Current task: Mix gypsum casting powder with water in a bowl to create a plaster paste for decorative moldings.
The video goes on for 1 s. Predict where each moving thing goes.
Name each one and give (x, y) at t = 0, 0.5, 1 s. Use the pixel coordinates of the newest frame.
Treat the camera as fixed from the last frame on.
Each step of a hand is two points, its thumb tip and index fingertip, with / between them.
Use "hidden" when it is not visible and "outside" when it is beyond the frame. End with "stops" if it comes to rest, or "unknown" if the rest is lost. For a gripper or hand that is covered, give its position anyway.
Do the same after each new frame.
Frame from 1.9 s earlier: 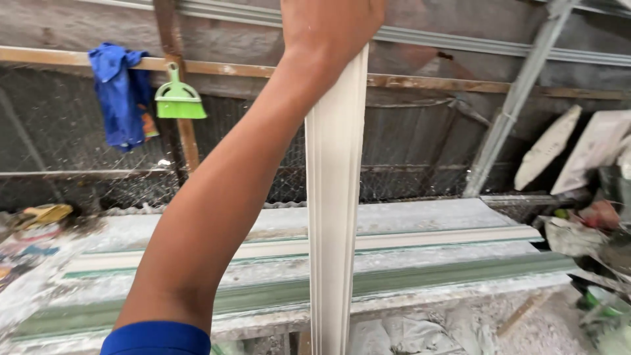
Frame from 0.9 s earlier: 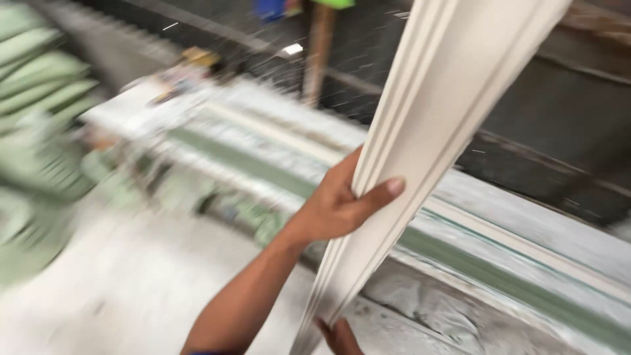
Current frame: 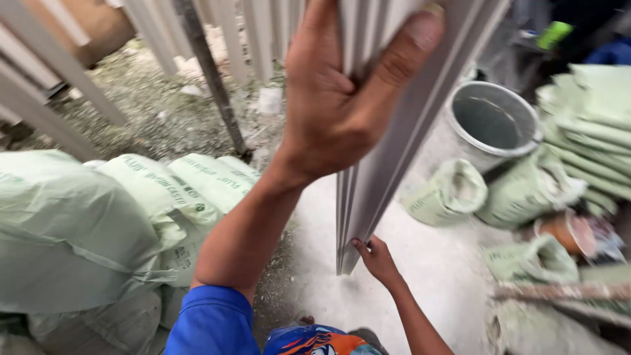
long white plaster cornice molding: (389, 138) (218, 19) outside
left hand: (425, 31)/outside outside outside
right hand: (353, 241)/(353, 244) (305, 133)/(302, 133) (263, 74)/(257, 77)

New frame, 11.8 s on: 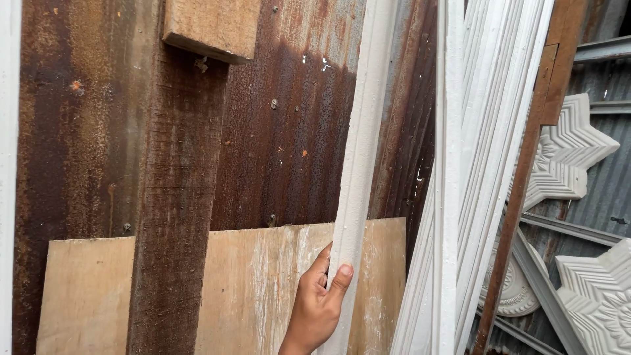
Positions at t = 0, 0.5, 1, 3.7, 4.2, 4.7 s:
long white plaster cornice molding: (360, 168) (361, 189) (325, 222) hidden hidden hidden
left hand: (347, 267)/(344, 239) (345, 302)/(341, 276) (312, 326)/(319, 322) unknown

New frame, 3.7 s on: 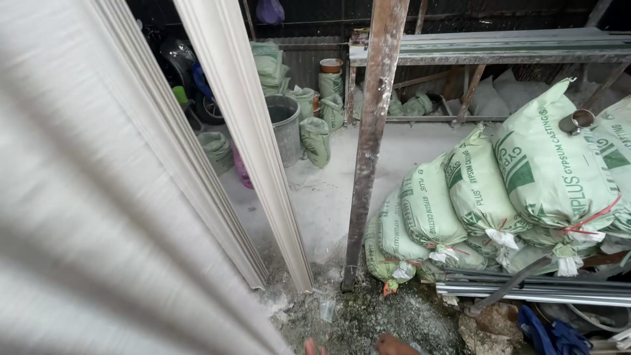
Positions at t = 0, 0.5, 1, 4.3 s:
right hand: (378, 348)/(376, 351) (345, 332)/(341, 332) (335, 233)/(328, 231) (397, 76)/(386, 75)

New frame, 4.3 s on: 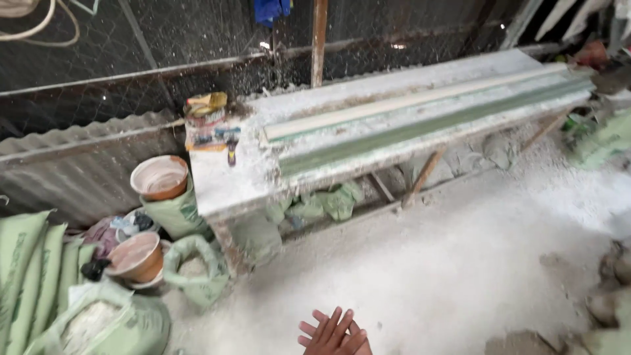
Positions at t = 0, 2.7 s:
left hand: (357, 344)/(363, 332) (304, 160)/(301, 158)
right hand: (349, 315)/(319, 313) (345, 126)/(349, 136)

